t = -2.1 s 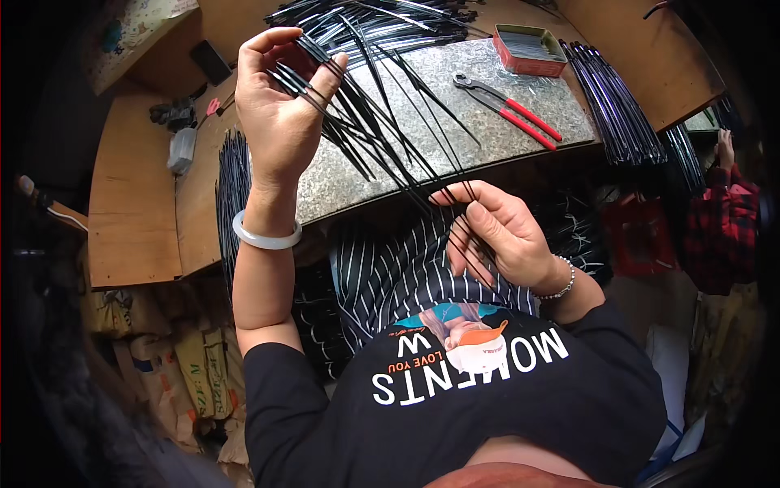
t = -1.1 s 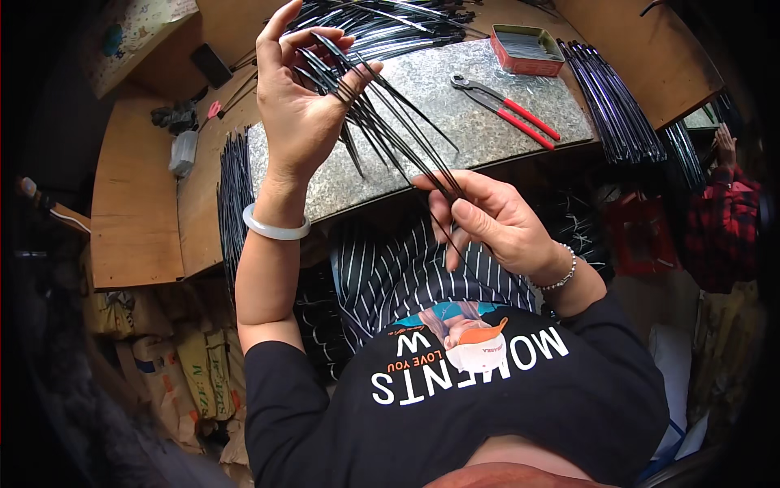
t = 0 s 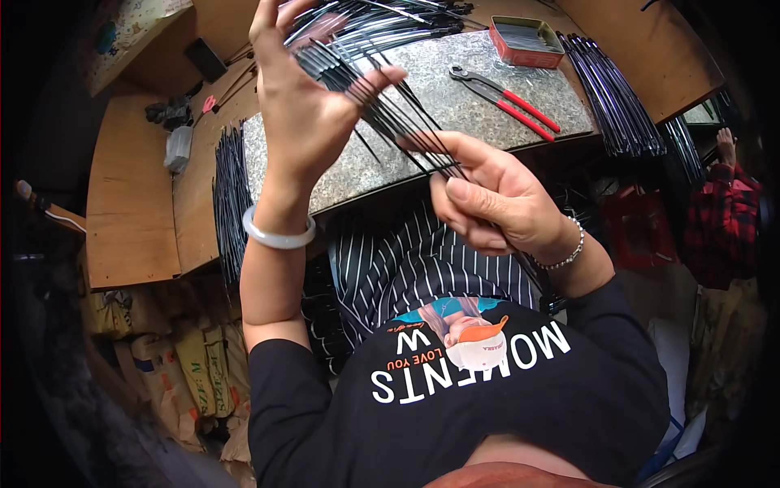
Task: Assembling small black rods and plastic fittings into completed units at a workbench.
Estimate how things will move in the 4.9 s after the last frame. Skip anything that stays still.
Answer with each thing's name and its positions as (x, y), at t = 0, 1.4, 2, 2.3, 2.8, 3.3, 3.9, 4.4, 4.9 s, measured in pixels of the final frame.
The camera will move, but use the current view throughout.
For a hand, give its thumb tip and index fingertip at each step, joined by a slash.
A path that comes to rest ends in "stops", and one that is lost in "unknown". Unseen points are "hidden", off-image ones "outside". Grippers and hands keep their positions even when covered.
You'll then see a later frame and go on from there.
bundle of black folding umbrella ribs: (408, 132) (430, 126) (437, 131) (433, 121) (432, 118) (427, 131) stops
thin metal wire: hidden hidden hidden hidden hidden hidden (445, 105) (446, 108) (432, 123)
left hand: (406, 68)/outside (419, 106)/(425, 95) (436, 113)/(447, 91) (411, 129)/(448, 107) (421, 127)/(460, 104) (429, 131)/(467, 113) (431, 129)/(460, 112) (433, 131)/(460, 117) (440, 143)/(455, 129)
right hand: (450, 171)/(402, 153) (450, 121)/(453, 111) (416, 127)/(407, 113) (486, 54)/(481, 47) (525, 39)/(526, 36) (481, 89)/(470, 80) (463, 109)/(457, 94) (463, 108)/(454, 95) (464, 128)/(443, 109)

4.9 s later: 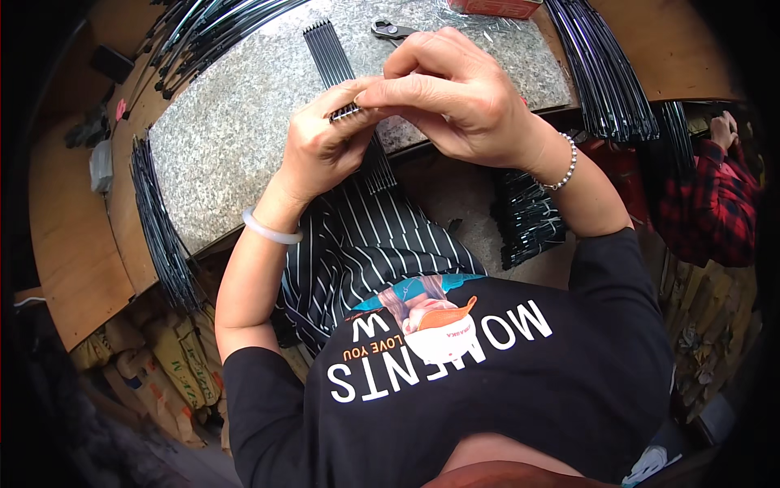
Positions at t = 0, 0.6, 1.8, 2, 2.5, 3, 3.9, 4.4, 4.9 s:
bundle of black folding umbrella ribs: (356, 112) (370, 103) (367, 112) (369, 113) (353, 114) (347, 126) (356, 234) (314, 246) (313, 247)
thin metal wire: (347, 113) hidden hidden hidden hidden hidden (364, 338) (282, 368) (275, 365)
left hand: (367, 122)/(384, 105) (251, 215)/(229, 194) (283, 177)/(245, 69) (286, 177)/(245, 69) (258, 190)/(215, 85) (353, 231)/(388, 114) (397, 283)/(388, 230) (342, 302)/(340, 240) (328, 280)/(334, 240)
right hand: (395, 112)/(361, 94) (403, 151)/(396, 136) (372, 157)/(376, 149) (370, 159)/(375, 150) (367, 162)/(370, 152) (392, 176)/(384, 158) (423, 113)/(418, 102) (410, 144)/(400, 131) (410, 145)/(401, 134)

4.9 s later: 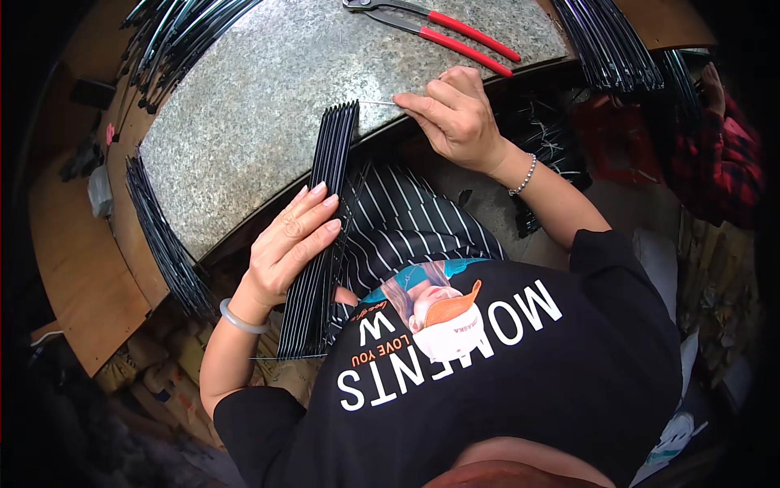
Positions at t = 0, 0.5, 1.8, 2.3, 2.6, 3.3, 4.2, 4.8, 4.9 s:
bundle of black folding umbrella ribs: (318, 229) (316, 235) (321, 235) (327, 239) (330, 238) (380, 53) (335, 119) (246, 256) (246, 258)
umbrella shaft with black fittings: hidden hidden hidden hidden hidden hidden (113, 249) (181, 344) (180, 346)
thin metal wire: (380, 102) (374, 115) (359, 118) (359, 121) (355, 122) outside (289, 45) (184, 199) (183, 199)
left hand: (338, 262)/(339, 220) (331, 271)/(335, 237) (322, 268)/(338, 244) (328, 271)/(343, 246) (330, 275)/(344, 246) outside unknown
right hand: (411, 111)/(398, 100) (410, 124)/(394, 114) (408, 127)/(378, 121) (408, 128)/(376, 120) (396, 128)/(366, 115) (372, 88)/(353, 101) (334, 169)/(311, 160) (252, 293)/(249, 274) (251, 296)/(248, 275)

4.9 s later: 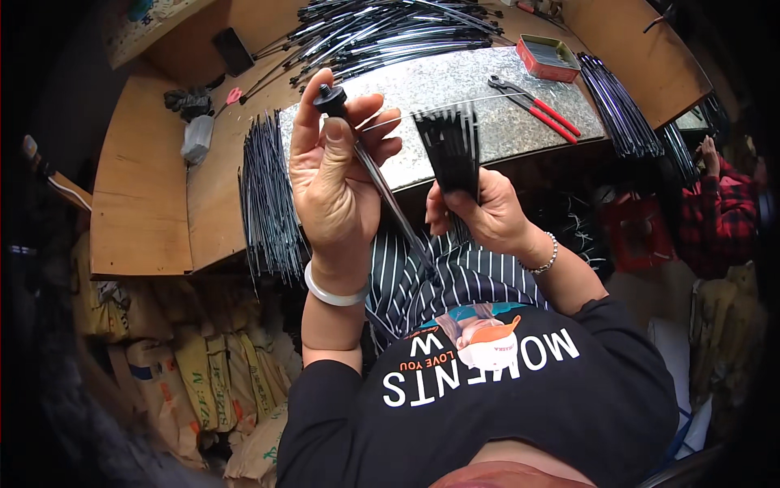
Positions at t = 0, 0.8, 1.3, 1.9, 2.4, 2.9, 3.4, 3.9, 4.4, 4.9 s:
bundle of black folding umbrella ribs: (453, 168) (444, 186) (459, 177) (471, 172) (464, 177) (463, 166) (466, 172) (462, 173) (467, 178) (466, 185)
umbrella shaft with black fittings: (384, 189) (404, 218) (433, 203) (458, 209) (458, 202) (463, 194) (464, 194) (465, 194) (469, 194) (470, 200)
thin metal wire: (439, 109) (384, 123) (399, 124) (416, 119) (422, 132) hidden hidden hidden hidden hidden
left hand: (327, 131)/(322, 76) (356, 149)/(337, 96) (394, 138)/(383, 92) (419, 138)/(410, 96) (424, 139)/(434, 105) (404, 114)/(435, 94) (438, 127)/(440, 103) (428, 120)/(445, 104) (434, 131)/(429, 104) (431, 146)/(440, 116)
right hand: (444, 197)/(429, 195) (444, 213)/(424, 213) (458, 202)/(435, 209) (470, 197)/(447, 199) (455, 189)/(448, 183) (458, 180)/(448, 169) (461, 179)/(462, 167) (462, 173)/(461, 164) (470, 184)/(483, 158) (472, 182)/(474, 168)

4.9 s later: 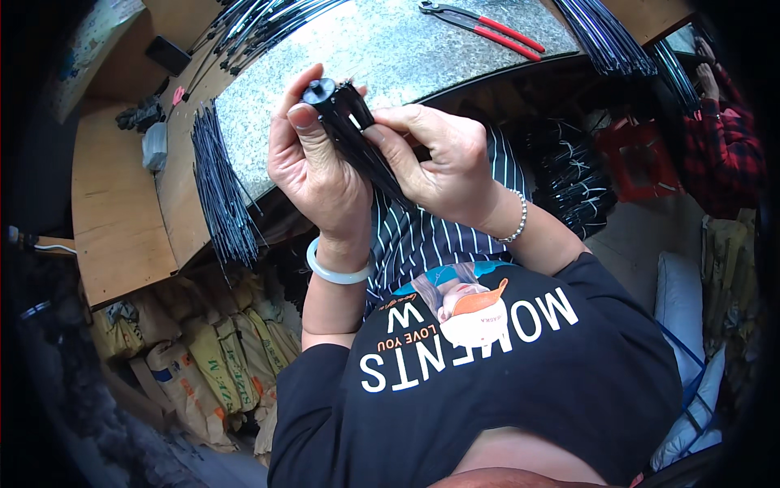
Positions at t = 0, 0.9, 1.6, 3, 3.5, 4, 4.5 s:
bundle of black folding umbrella ribs: (362, 140) (343, 143) (370, 166) (309, 152) (330, 142) (296, 148) (294, 147)
umbrella shaft with black fittings: (370, 156) (358, 154) (375, 171) (352, 181) (365, 172) (342, 181) (341, 186)
red-handled pincers: (478, 26) (478, 26) (478, 26) (449, 68) (481, 56) (466, 93) (441, 102)
thin metal wire: hidden (327, 88) hidden (316, 130) (343, 120) (309, 123) (303, 119)
left hand: (294, 112)/(312, 71) (252, 108)/(324, 59) (402, 132)/(372, 99) (335, 111)/(337, 100) (361, 102)/(358, 80) (327, 108)/(317, 78) (324, 110)/(312, 83)
right hand: (375, 133)/(373, 116) (362, 172)/(371, 167) (390, 135)/(402, 150) (476, 64)/(494, 62) (528, 90)/(503, 100) (491, 150)/(478, 126) (477, 117)/(459, 91)

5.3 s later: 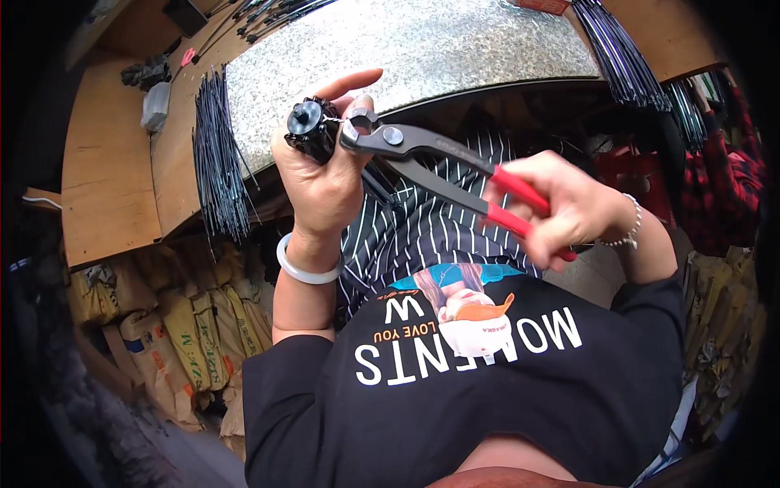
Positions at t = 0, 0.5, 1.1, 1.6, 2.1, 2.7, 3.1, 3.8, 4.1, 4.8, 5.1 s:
bundle of black folding umbrella ribs: (319, 140) (318, 136) (327, 134) (333, 135) (322, 135) (438, 2) (310, 4) outside outside outside outside
umbrella shaft with black fittings: (360, 171) (357, 170) (364, 171) (366, 172) (343, 145) outside outside outside outside outside outside
red-handled pincers: (469, 183) (458, 135) (447, 137) (454, 135) (475, 55) (518, 32) stops
thin metal wire: hidden hidden hidden hidden hidden hidden (242, 10) outside outside outside outside
left hand: (368, 101)/(372, 68) (365, 106)/(369, 77) (370, 103)/(372, 73) (376, 112)/(380, 79) (274, 68)/(300, 24) (366, 48)/(365, 27) outside outside outside outside outside
right hand: (510, 227)/(485, 168) (487, 209)/(470, 149) (488, 176)/(447, 118) (488, 164)/(464, 132) (488, 82)/(492, 64) outside (374, 33)/outside outside outside outside outside

